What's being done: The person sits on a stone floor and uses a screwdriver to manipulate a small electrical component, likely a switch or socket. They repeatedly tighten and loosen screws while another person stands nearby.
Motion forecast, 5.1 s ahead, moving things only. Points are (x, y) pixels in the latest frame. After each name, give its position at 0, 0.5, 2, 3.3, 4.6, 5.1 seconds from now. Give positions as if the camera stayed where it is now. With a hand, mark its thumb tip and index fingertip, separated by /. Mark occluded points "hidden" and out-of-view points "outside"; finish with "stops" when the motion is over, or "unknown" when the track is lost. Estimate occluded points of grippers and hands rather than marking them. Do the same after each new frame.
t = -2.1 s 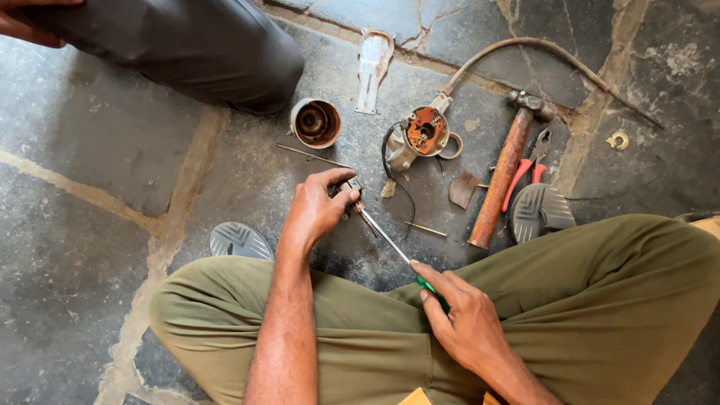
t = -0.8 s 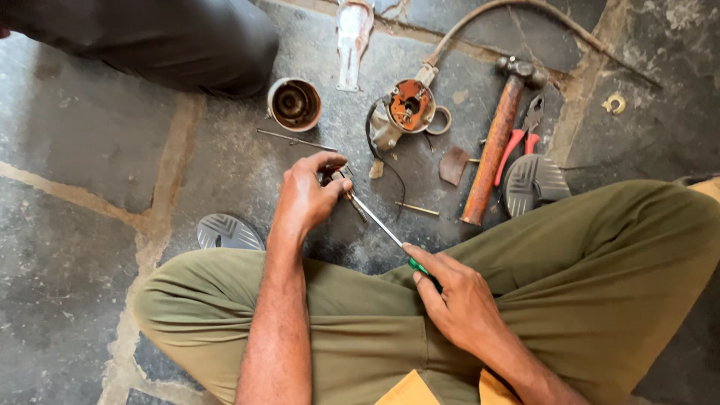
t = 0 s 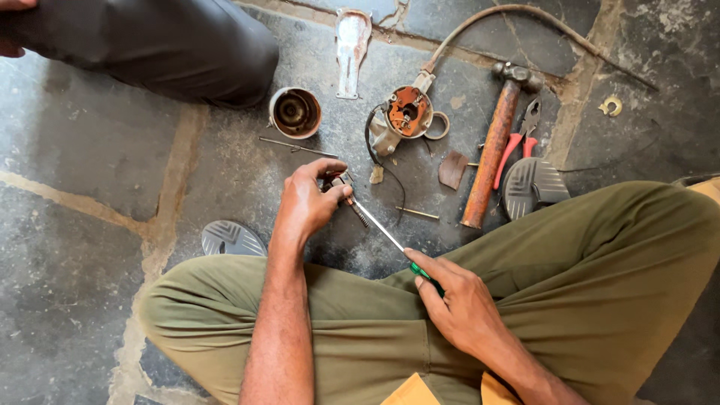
left hand: (347, 188)/(341, 165) (347, 187)/(342, 164) (358, 171)/(352, 148) (357, 179)/(349, 157) (355, 187)/(350, 164) (356, 189)/(351, 165)

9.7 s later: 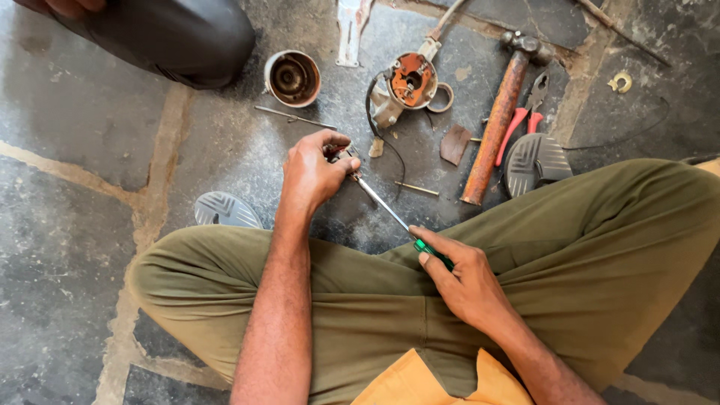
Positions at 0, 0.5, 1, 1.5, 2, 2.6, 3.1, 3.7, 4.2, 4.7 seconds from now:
green-handled screwdriver: (406, 227) (406, 227) (403, 227) (403, 222) (400, 220) (398, 223) (398, 219) (404, 215) (394, 205) (399, 177)
small metal rotor with threaded shaft: (345, 158) (344, 157) (344, 160) (342, 159) (341, 157) (343, 157) (347, 158) (351, 150) (344, 143) (350, 148)
left hand: (356, 162)/(344, 140) (356, 163)/(345, 140) (353, 163)/(343, 141) (352, 161)/(343, 139) (351, 161)/(343, 139) (350, 160)/(342, 138) (354, 160)/(347, 138) (361, 152)/(352, 128) (368, 132)/(354, 111) (366, 135)/(349, 106)
right hand: (424, 256)/(416, 227) (424, 256)/(416, 226) (422, 255)/(414, 226) (423, 254)/(415, 226) (420, 252)/(412, 223) (417, 261)/(406, 224) (419, 257)/(407, 222) (423, 248)/(412, 218) (416, 228)/(404, 197) (416, 201)/(410, 179)

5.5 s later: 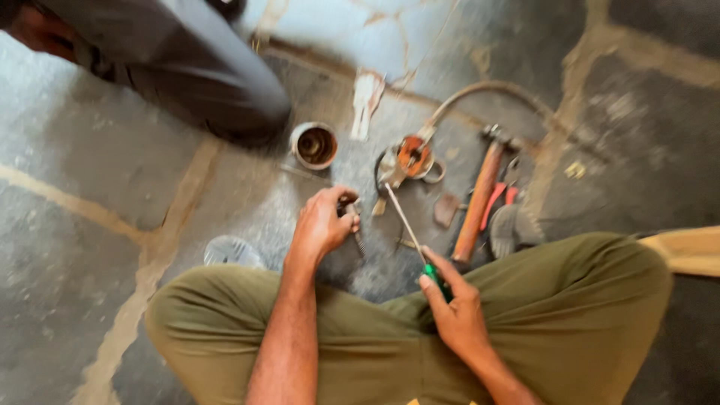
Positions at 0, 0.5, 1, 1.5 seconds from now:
green-handled screwdriver: (419, 247) (397, 270) (387, 280) (385, 281)
left hand: (354, 214)/(352, 193) (343, 237)/(352, 198) (340, 231)/(346, 196) (333, 230)/(343, 197)
right hand: (423, 279)/(426, 252) (411, 306)/(407, 272) (401, 314)/(396, 280) (401, 318)/(395, 285)

